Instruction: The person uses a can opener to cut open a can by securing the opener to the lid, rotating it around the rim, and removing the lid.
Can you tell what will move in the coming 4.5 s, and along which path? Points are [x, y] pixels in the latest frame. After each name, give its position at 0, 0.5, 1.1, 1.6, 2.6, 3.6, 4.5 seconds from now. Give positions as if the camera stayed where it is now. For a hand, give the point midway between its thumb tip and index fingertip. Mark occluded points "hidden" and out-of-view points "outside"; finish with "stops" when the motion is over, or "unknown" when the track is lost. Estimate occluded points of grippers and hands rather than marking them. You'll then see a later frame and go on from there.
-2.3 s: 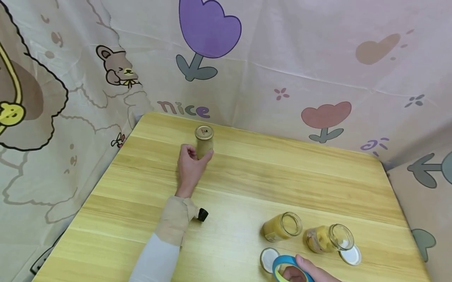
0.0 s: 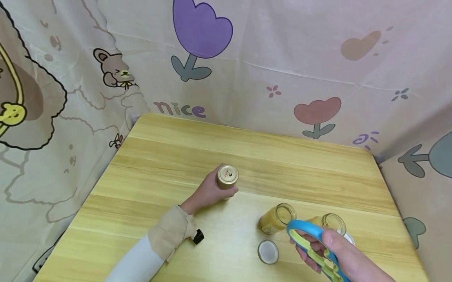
small clear glass jar: [226, 186] [226, 198] [225, 201] [225, 203] hidden hidden hidden
gold metal jar lid: [227, 175] [229, 187] [229, 191] [232, 195] [231, 197] [230, 198] [230, 201]
blue and yellow jar opener: [321, 255] [299, 236] [278, 194] [257, 185] [251, 187] [253, 189] [255, 195]
left hand: [233, 182] [234, 197] [233, 202] [235, 201] [234, 205] [234, 206] [235, 211]
right hand: [304, 237] [279, 232] [251, 201] [232, 200] [227, 203] [227, 205] [227, 208]

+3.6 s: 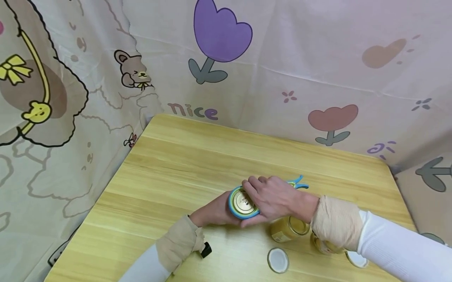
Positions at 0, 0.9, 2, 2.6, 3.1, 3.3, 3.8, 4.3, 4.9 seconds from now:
blue and yellow jar opener: [267, 195] [269, 201] [270, 202] [271, 203] [270, 201] [269, 202] [269, 205] stops

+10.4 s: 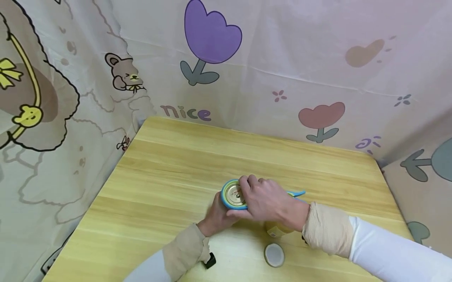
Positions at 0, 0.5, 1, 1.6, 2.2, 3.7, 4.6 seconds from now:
gold metal jar lid: [236, 194] [242, 177] [251, 171] [252, 171] [253, 172] [251, 177] [250, 190]
blue and yellow jar opener: [263, 196] [267, 177] [273, 170] [274, 169] [274, 169] [270, 169] [267, 178]
left hand: [241, 200] [245, 184] [253, 178] [255, 175] [254, 177] [254, 186] [250, 199]
right hand: [233, 203] [240, 185] [249, 177] [251, 176] [252, 176] [250, 182] [248, 194]

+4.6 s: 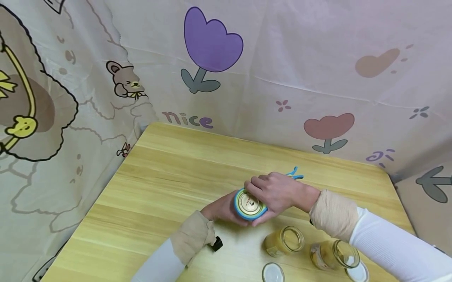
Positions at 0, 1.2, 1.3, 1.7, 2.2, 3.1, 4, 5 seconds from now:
gold metal jar lid: [249, 204] [247, 231] [247, 231] [243, 236] [244, 244] [259, 274] hidden [242, 279]
blue and yellow jar opener: [267, 193] [263, 214] [263, 215] [262, 219] [268, 231] [292, 274] outside outside
left hand: [250, 213] [248, 239] [248, 240] [246, 238] [248, 240] [254, 240] stops
right hand: [246, 209] [245, 237] [244, 238] [242, 244] [241, 251] outside outside outside

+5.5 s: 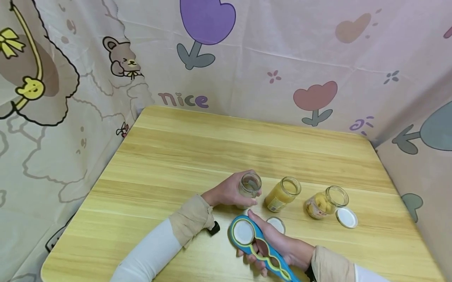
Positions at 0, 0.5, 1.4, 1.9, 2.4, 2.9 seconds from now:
blue and yellow jar opener: [263, 251] [263, 249] [280, 253] [311, 243] [314, 252] [309, 259]
right hand: [240, 235] [239, 234] [255, 235] [286, 227] [291, 251] [283, 262]

